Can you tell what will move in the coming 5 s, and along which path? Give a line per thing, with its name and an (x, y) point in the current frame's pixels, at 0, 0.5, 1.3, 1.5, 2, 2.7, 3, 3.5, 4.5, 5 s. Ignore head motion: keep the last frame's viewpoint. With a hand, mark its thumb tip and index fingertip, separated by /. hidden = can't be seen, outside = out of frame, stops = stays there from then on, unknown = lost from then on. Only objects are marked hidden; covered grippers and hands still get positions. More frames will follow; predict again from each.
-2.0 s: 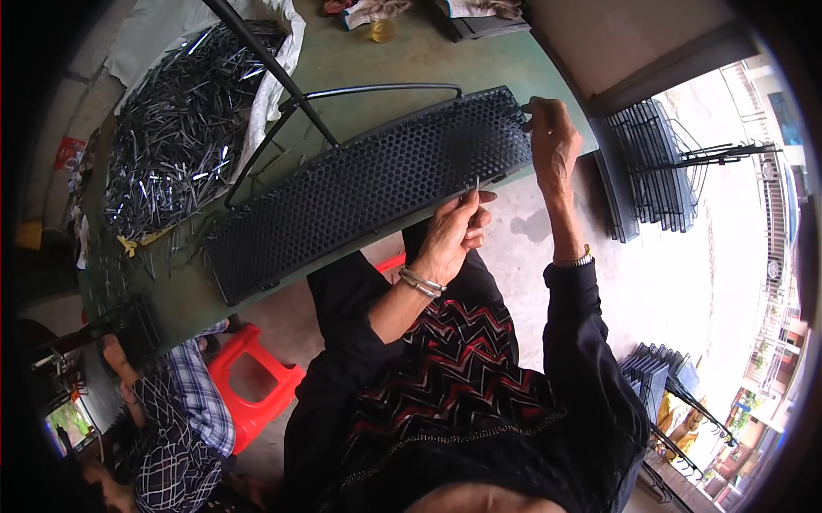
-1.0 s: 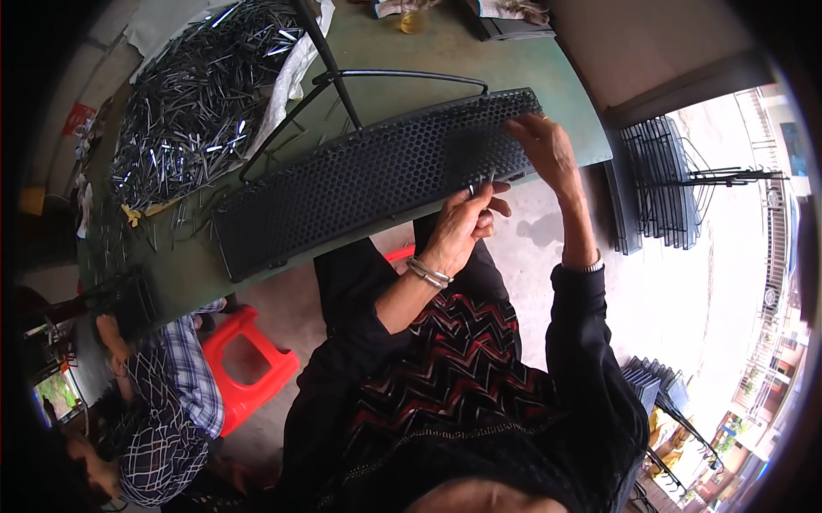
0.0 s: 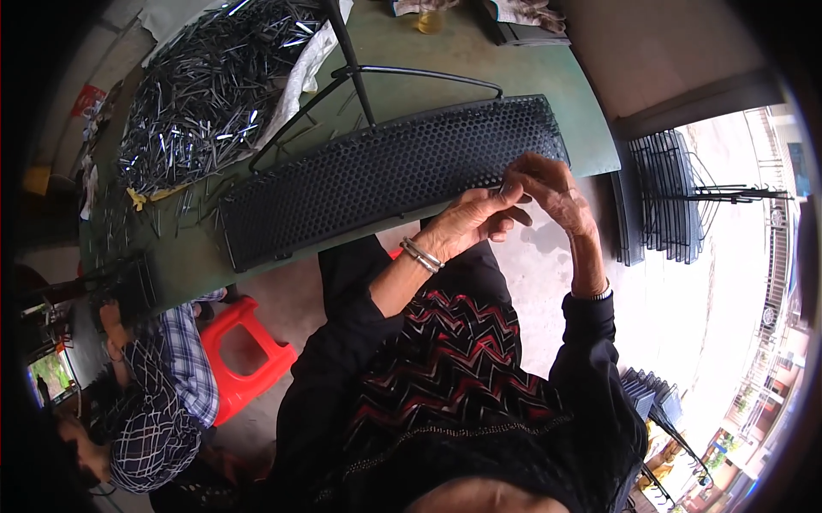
thin shiny metal strip: (492, 177) (486, 162) (486, 179) (485, 179) (486, 179) (488, 174) (492, 174) (490, 178) (501, 191) (538, 121)
thin shiny metal strip: hidden hidden (497, 177) (496, 178) (497, 179) (544, 126) (545, 125) (543, 121) hidden hidden
left hand: (517, 190)/(529, 205) (491, 161)/(504, 174) (497, 179)/(502, 192) (494, 179)/(496, 192) (493, 185)/(492, 196) (497, 185)/(498, 203) (499, 184)/(502, 202) (497, 188)/(501, 207) (505, 197)/(519, 212) (491, 200)/(502, 216)
right hand: (508, 184)/(509, 185) (499, 203)/(497, 186) (508, 173)/(510, 181) (506, 173)/(509, 180) (507, 175)/(507, 180) (559, 109)/(561, 109) (560, 109)/(560, 110) (553, 109)/(553, 110) (515, 180)/(511, 180) (551, 106)/(547, 107)

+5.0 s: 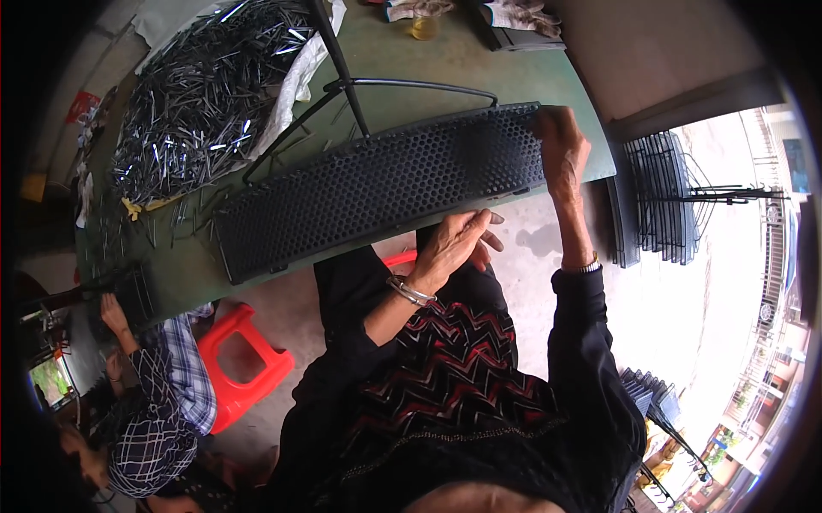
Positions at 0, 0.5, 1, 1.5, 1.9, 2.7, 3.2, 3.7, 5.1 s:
left hand: (487, 209)/(497, 225) (464, 217)/(475, 229) (436, 222)/(454, 231) (419, 223)/(441, 234) (289, 191)/(319, 195) (262, 149)/(225, 147) (261, 138)/(243, 118) (263, 139)/(245, 106) (237, 83)/(228, 83)
right hand: (547, 114)/(543, 115) (529, 115)/(531, 111) (528, 114)/(530, 113) (528, 114)/(533, 107) (492, 155)/(493, 146) (488, 156)/(487, 151) (489, 157)/(488, 152) (490, 158)/(489, 153) (444, 145)/(436, 141)

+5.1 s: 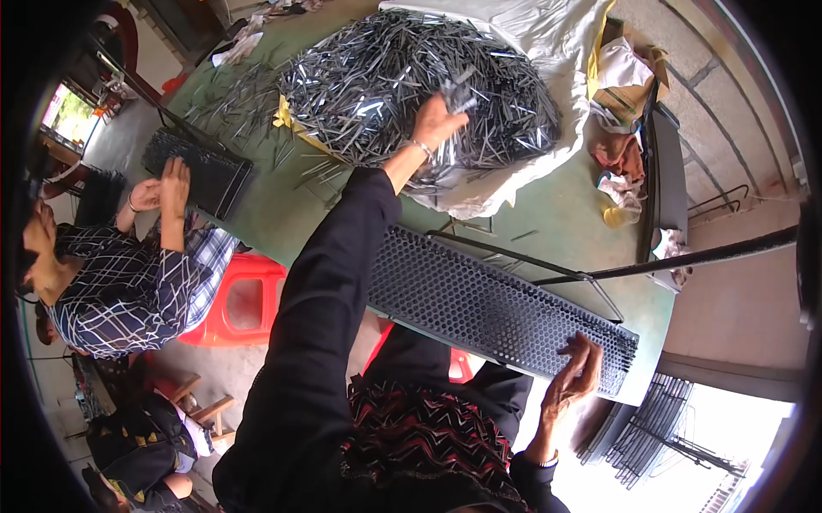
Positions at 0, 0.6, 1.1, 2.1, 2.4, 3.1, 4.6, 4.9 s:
bunch of thin metal strips: (456, 97) (443, 110) (450, 112) (423, 114) (411, 94) (375, 163) (364, 193) (366, 194)
left hand: (468, 123)/(459, 112) (450, 92)/(449, 101) (461, 100)/(461, 104) (438, 108)/(439, 113) (418, 121)/(419, 130) (393, 177)/(369, 163) (381, 195)/(369, 184) (381, 197)/(370, 186)
right hand: (583, 347)/(579, 337) (455, 122)/(475, 104) (449, 122)/(464, 122) (442, 134)/(462, 143) (386, 121)/(446, 90) (364, 154)/(370, 146) (366, 165)/(361, 167) (365, 168)/(363, 175)

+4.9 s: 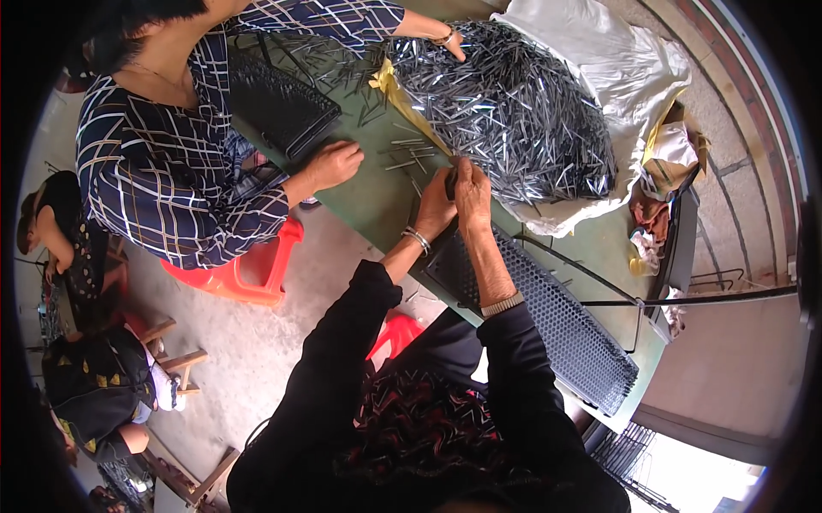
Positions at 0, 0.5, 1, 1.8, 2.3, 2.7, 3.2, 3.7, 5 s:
bunch of thin metal strips: (452, 182) (452, 184) (447, 187) (434, 176) (518, 240) (558, 337) (563, 383) (567, 393) (569, 399)
left hand: (467, 190)/(456, 176) (470, 195)/(459, 172) (466, 198)/(456, 179) (439, 155)/(439, 158) (528, 215)/(535, 221) (572, 345)/(570, 347) (572, 393)/(568, 394) (574, 406)/(567, 407) (584, 404)/(581, 403)
right hand: (464, 159)/(452, 164) (473, 161)/(449, 164) (459, 166)/(449, 161) (520, 180)/(497, 174) (562, 236)/(539, 215) (598, 333)/(571, 322) (595, 373)/(583, 372) (595, 386)/(589, 381) (632, 370)/(634, 366)

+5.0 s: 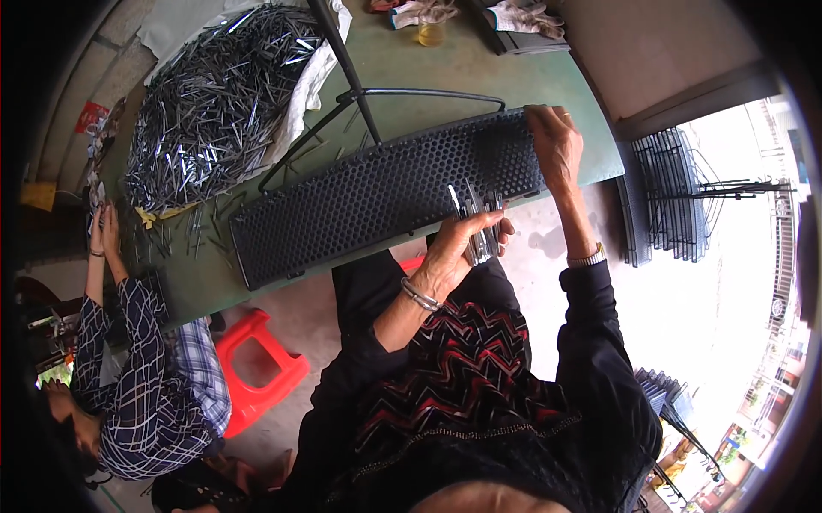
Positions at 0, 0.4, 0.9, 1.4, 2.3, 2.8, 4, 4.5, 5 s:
thin shiny metal strip: hidden hidden hidden hidden hidden hidden hidden (506, 203) (563, 143)
right hand: (533, 116)/(532, 110) (526, 119)/(527, 109) (512, 182)/(510, 178) (507, 200)/(505, 201) (560, 126)/(560, 128) (544, 126)/(546, 124) (514, 199)/(511, 199) (522, 200)/(517, 200) (582, 140)/(578, 137)

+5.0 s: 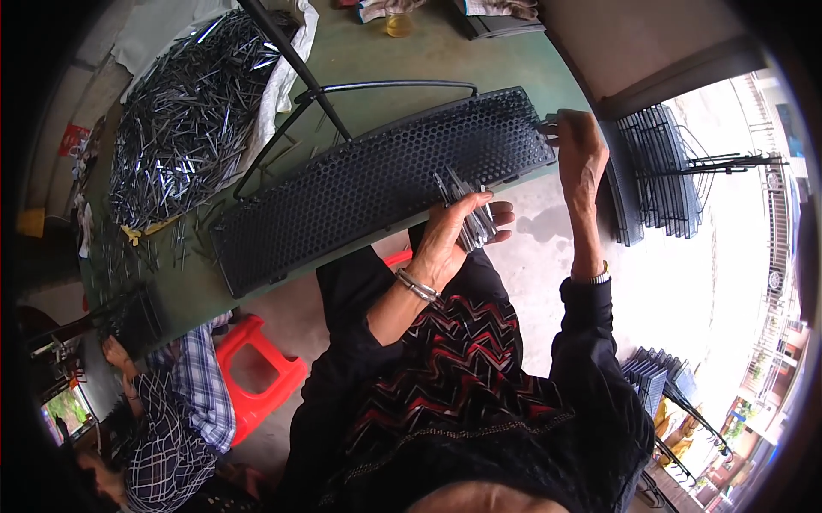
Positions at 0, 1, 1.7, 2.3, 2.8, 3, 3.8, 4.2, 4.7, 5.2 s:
thin shiny metal strip: hidden hidden hidden hidden hidden hidden hidden hidden (497, 202) (542, 124)
left hand: (481, 194)/(493, 197) (491, 203)/(501, 204) (490, 199)/(498, 199) (494, 200)/(498, 198) (497, 200)/(500, 200) (497, 204)/(499, 204) (496, 205)/(498, 204) (496, 208)/(499, 207) (497, 209)/(499, 210) (491, 200)/(498, 201)
right hand: (561, 120)/(557, 117) (540, 113)/(539, 111) (532, 122)/(535, 116) (505, 191)/(502, 189) (508, 190)/(505, 190) (506, 195)/(502, 195) (509, 195)/(505, 192) (510, 195)/(505, 194) (510, 195)/(508, 194) (562, 121)/(563, 121)

